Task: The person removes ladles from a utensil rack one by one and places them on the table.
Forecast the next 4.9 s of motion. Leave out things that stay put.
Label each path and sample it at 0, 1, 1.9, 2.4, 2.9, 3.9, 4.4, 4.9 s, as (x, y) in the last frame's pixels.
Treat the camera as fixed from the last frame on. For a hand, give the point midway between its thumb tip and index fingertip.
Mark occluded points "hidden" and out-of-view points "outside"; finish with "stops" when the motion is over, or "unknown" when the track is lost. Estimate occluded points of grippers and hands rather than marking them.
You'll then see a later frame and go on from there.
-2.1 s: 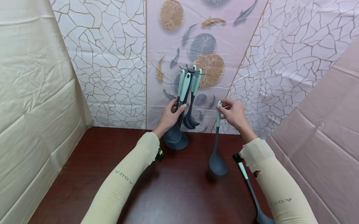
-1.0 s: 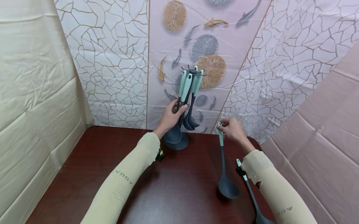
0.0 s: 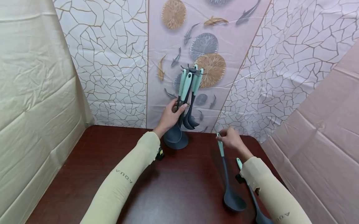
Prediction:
gray ladle with mint handle: (226, 174) (231, 188) (230, 192) (230, 194) stops
right hand: (220, 135) (221, 149) (220, 154) (222, 157) (221, 159) (222, 160) (222, 160) (221, 158)

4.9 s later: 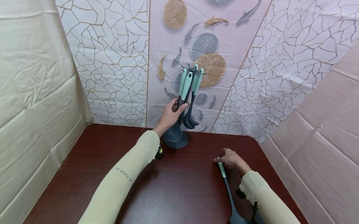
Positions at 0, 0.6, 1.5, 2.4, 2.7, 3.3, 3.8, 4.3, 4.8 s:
right hand: (220, 157) (219, 143) (215, 127) (205, 117) (205, 113) (204, 103) (206, 87) (206, 78) (203, 79)

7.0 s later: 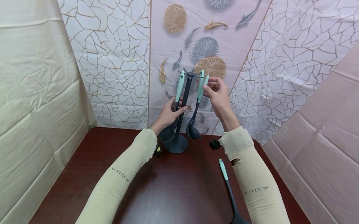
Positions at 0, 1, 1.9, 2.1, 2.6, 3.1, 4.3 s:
gray ladle with mint handle: (196, 108) (194, 110) (196, 115) (196, 115) (197, 116) (199, 117) (201, 124)
right hand: (208, 83) (205, 86) (206, 89) (207, 89) (208, 89) (209, 90) (212, 97)

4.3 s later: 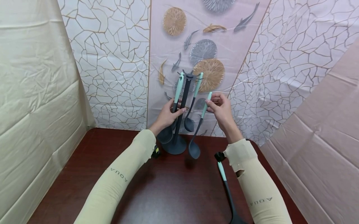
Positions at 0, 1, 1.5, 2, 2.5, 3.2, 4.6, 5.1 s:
gray ladle with mint handle: (200, 125) (199, 128) (199, 135) (199, 141) (201, 145) (202, 154) (203, 179) (204, 185)
right hand: (211, 98) (212, 101) (210, 106) (210, 110) (210, 113) (208, 121) (203, 143) (201, 149)

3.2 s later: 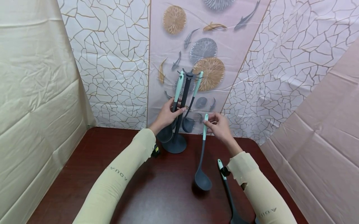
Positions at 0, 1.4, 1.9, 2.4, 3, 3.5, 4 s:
gray ladle with mint handle: (203, 153) (203, 178) (204, 184) (204, 189) (206, 193) stops
right hand: (208, 120) (203, 142) (201, 148) (201, 152) (203, 157) (203, 160) (202, 162)

